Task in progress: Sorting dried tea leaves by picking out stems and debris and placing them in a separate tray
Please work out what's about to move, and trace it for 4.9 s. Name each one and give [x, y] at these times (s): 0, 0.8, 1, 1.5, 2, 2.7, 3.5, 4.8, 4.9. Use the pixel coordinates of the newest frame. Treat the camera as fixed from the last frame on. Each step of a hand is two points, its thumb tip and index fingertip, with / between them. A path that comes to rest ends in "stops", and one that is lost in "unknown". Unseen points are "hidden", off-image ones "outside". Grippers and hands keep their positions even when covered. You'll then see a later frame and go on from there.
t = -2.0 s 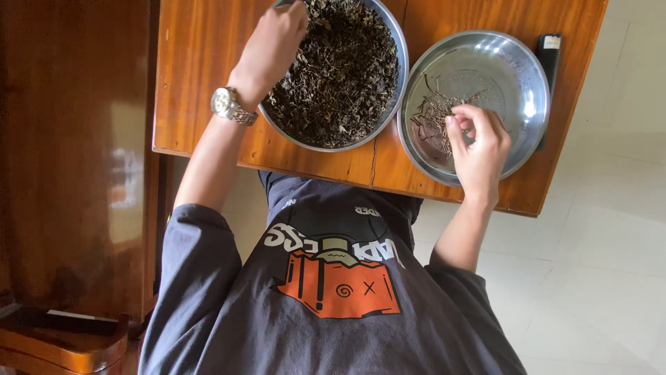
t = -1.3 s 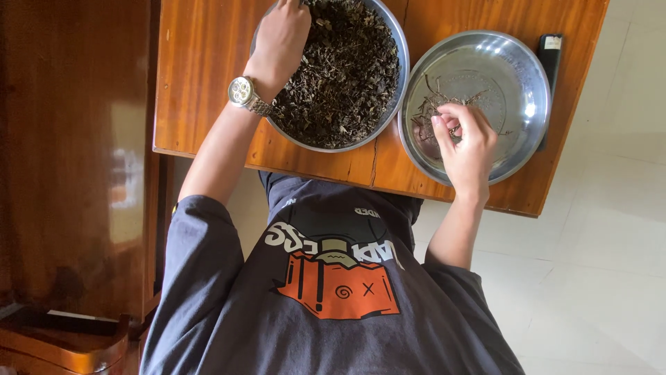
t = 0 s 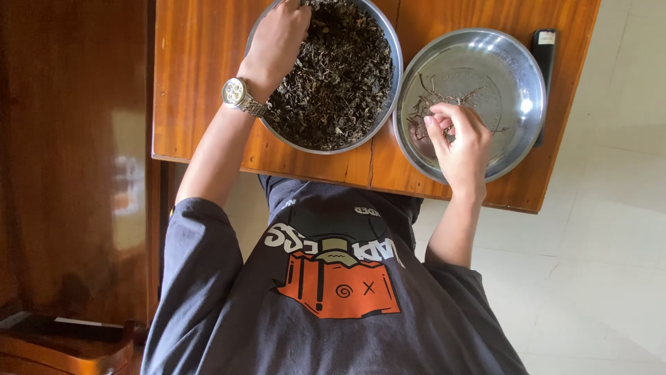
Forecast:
left hand: [287, 26]/[294, 36] [288, 19]/[299, 26] [278, 20]/[295, 21] [287, 25]/[311, 14] [291, 25]/[308, 24] [292, 24]/[305, 27] [301, 52]/[300, 56] [399, 134]/[398, 135] [425, 136]/[423, 137]
right hand: [429, 115]/[434, 112] [429, 115]/[434, 111] [429, 115]/[432, 111] [428, 116]/[432, 113] [428, 117]/[432, 114] [430, 118]/[433, 115] [400, 113]/[404, 107] [452, 123]/[453, 123] [464, 121]/[464, 121]

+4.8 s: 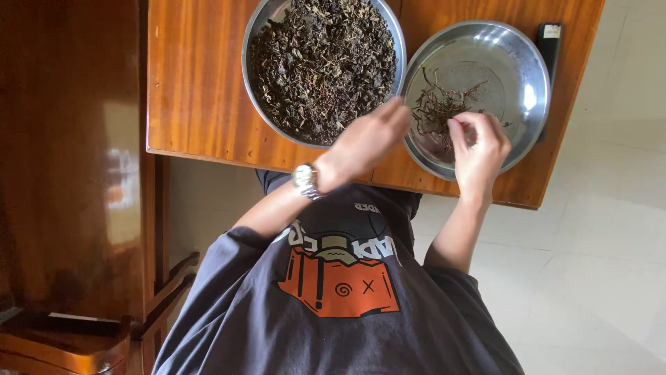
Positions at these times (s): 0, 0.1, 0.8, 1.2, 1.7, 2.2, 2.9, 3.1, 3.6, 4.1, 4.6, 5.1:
thin pale tea stem: hidden hidden hidden hidden [337, 47] [419, 74] hidden hidden hidden hidden hidden hidden
left hand: [403, 126]/[403, 127] [430, 128]/[428, 129] [276, 94]/[285, 94] [282, 82]/[290, 83] [298, 75]/[288, 66] [273, 76]/[281, 82] [270, 75]/[282, 76] [266, 82]/[284, 78] [290, 80]/[288, 85] [283, 82]/[287, 83] [277, 80]/[285, 85] [290, 90]/[299, 85]
right hand: [457, 115]/[459, 115] [470, 112]/[470, 112] [390, 63]/[389, 63] [350, 53]/[352, 43] [351, 51]/[355, 44] [427, 79]/[428, 81] [412, 104]/[420, 98] [348, 110]/[353, 99] [309, 91]/[315, 79] [328, 87]/[328, 86] [465, 117]/[467, 119] [386, 108]/[390, 103]

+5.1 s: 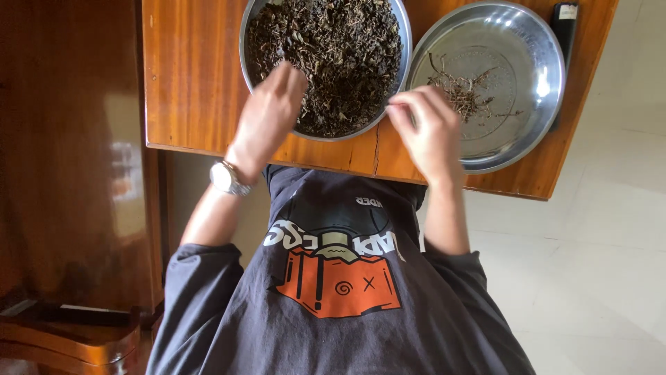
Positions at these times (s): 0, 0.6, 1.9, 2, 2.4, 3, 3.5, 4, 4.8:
left hand: [291, 86]/[300, 81] [349, 100]/[345, 97] [315, 67]/[316, 69] [315, 66]/[317, 68] [303, 66]/[305, 69] [314, 65]/[317, 57] [318, 56]/[327, 53] [327, 57]/[328, 49] [311, 80]/[310, 78]
right hand: [390, 104]/[394, 100] [365, 96]/[368, 97] [368, 61]/[366, 57] [365, 63]/[365, 58] [361, 69]/[362, 57] [360, 68]/[362, 58] [357, 67]/[360, 62] [361, 72]/[366, 67] [339, 75]/[340, 63]

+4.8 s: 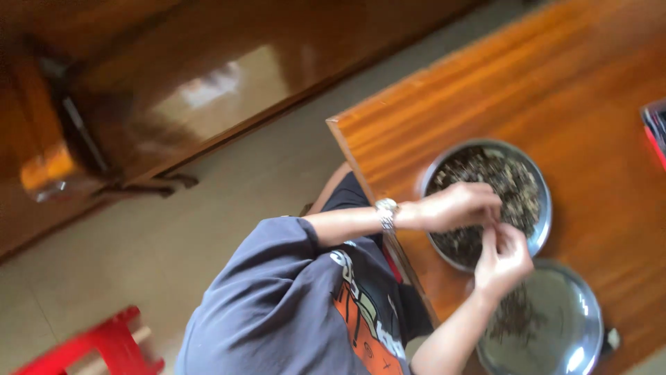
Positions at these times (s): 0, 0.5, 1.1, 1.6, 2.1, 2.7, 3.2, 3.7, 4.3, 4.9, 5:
left hand: [498, 221]/[497, 219] [498, 234]/[493, 229] [486, 227]/[496, 227] [490, 221]/[496, 219] [492, 217]/[491, 217] [495, 220]/[487, 220] [493, 216]/[495, 216] [491, 217]/[493, 217] [494, 218]/[507, 220] [494, 226]/[507, 231] [490, 218]/[505, 217]
right hand: [488, 228]/[498, 224] [495, 232]/[503, 229] [533, 323]/[536, 325] [517, 286]/[524, 284] [482, 242]/[495, 236] [486, 237]/[494, 243] [492, 233]/[495, 234] [502, 238]/[504, 238] [498, 226]/[502, 230] [499, 227]/[503, 236] [506, 233]/[508, 238]

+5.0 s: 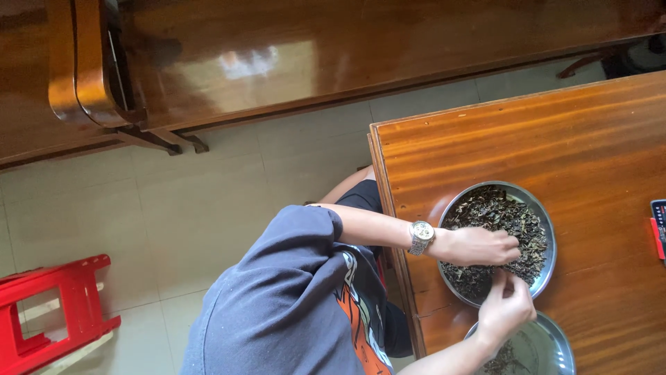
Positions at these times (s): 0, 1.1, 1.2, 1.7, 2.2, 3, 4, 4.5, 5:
left hand: [490, 254]/[505, 256] [494, 249]/[495, 249] [493, 249]/[495, 249] [484, 251]/[483, 251] [483, 250]/[481, 251] [463, 272]/[476, 260] [565, 279]/[553, 282] [554, 334]/[554, 336] [495, 291]/[504, 291]
right hand: [503, 271]/[504, 276] [509, 289]/[524, 281] [502, 278]/[517, 264] [499, 270]/[504, 266] [504, 271]/[505, 268] [515, 302]/[531, 297] [567, 359]/[572, 362] [540, 361]/[546, 364] [499, 293]/[496, 293]

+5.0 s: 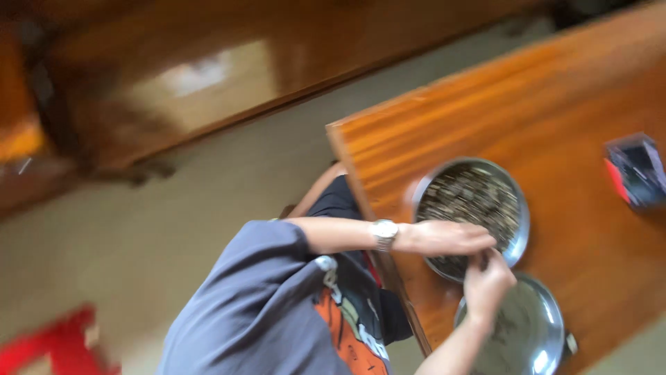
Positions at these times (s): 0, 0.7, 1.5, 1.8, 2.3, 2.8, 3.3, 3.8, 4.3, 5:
left hand: [475, 253]/[483, 251] [450, 220]/[455, 209] [458, 203]/[470, 195] [438, 223]/[439, 209] [426, 224]/[431, 208] [414, 209]/[425, 210] [439, 213]/[436, 214] [448, 212]/[442, 212] [424, 210]/[435, 217] [452, 227]/[449, 224]
right hand: [482, 251]/[480, 251] [503, 315]/[508, 319] [497, 273]/[509, 274] [475, 218]/[481, 214] [477, 211]/[480, 211] [478, 209]/[479, 212] [479, 211]/[480, 211] [478, 216]/[481, 218] [478, 261]/[483, 263] [452, 231]/[457, 227]

